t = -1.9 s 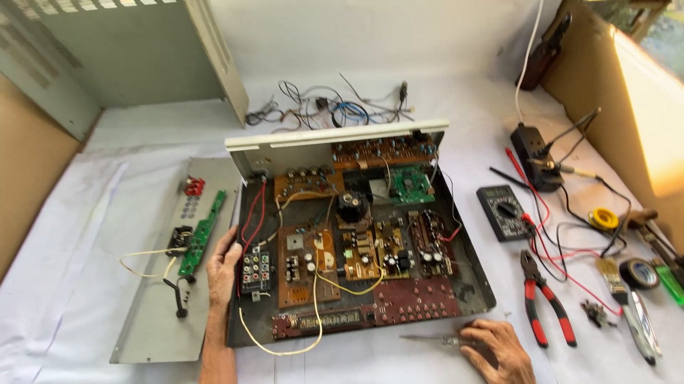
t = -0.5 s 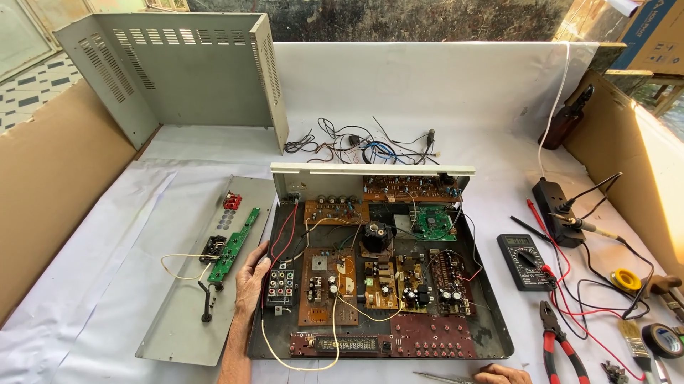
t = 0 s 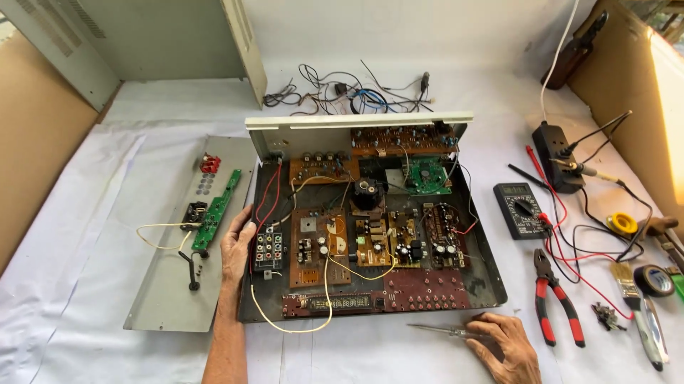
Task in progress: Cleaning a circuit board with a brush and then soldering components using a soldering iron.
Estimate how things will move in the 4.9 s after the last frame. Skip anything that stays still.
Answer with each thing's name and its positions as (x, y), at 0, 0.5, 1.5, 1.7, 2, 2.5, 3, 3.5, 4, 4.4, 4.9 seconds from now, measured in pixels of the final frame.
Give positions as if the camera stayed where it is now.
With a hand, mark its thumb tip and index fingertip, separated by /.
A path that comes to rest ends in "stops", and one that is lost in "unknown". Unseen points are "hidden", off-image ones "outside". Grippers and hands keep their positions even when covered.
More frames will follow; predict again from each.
right hand: (469, 344)/(470, 325) (468, 338)/(468, 323) (469, 344)/(469, 326) (470, 343)/(470, 323) (518, 326)/(524, 317) (550, 317)/(554, 318) (524, 326)/(525, 329) (553, 317)/(550, 320) (518, 308)/(519, 315) (525, 292)/(517, 307) (506, 165)/(507, 165)

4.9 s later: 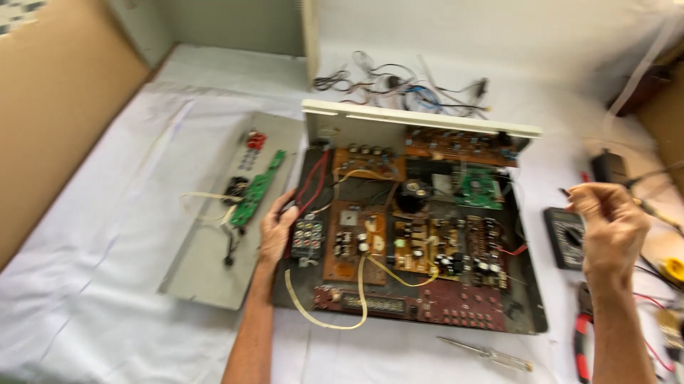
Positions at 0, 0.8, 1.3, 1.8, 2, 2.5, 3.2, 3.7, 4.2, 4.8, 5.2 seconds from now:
grey and white soldering iron: (644, 207) (640, 207) (634, 211) (647, 204) (592, 215) (569, 222) (539, 217) (554, 219) (563, 223) (554, 220) (549, 218)
right hand: (575, 190)/(577, 191) (665, 214)/(661, 227) (658, 210)/(662, 219) (683, 191)/(677, 196) (634, 201)/(625, 203) (612, 215)/(596, 215) (560, 219)/(565, 212) (566, 219)/(573, 214) (580, 221)/(586, 223) (561, 218)/(567, 219) (561, 218)/(565, 218)

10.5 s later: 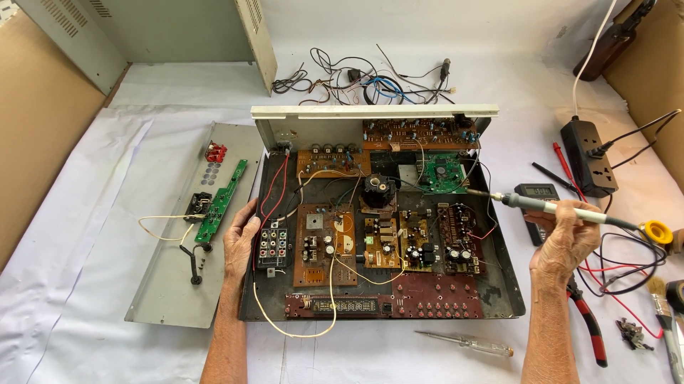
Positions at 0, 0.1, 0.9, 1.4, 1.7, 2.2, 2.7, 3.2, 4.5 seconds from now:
grey and white soldering iron: (540, 206) (540, 209) (522, 212) stops
right hand: (563, 203)/(566, 207) (569, 202)/(568, 206) (542, 200)/(541, 206) (541, 200)/(538, 208) stops

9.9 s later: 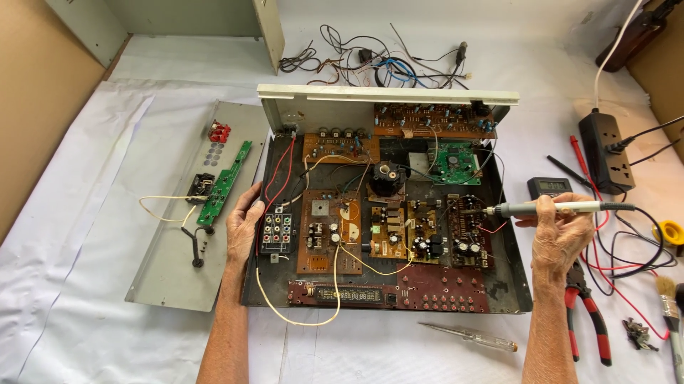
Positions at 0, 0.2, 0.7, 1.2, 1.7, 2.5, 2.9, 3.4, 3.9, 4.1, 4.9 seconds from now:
grey and white soldering iron: (531, 208) (531, 208) (530, 206) (532, 205) (529, 208) (527, 218) (521, 217) (493, 221) (477, 224) (482, 226) (468, 224)
right hand: (545, 196)/(553, 204) (542, 196)/(551, 201) (539, 191)/(546, 199) (546, 194)/(551, 201) (544, 195)/(552, 202) (538, 200)/(550, 200) (531, 202)/(542, 200) (499, 207)/(513, 205) (481, 210)/(490, 208) (488, 211)/(499, 208) (471, 209)/(483, 207)

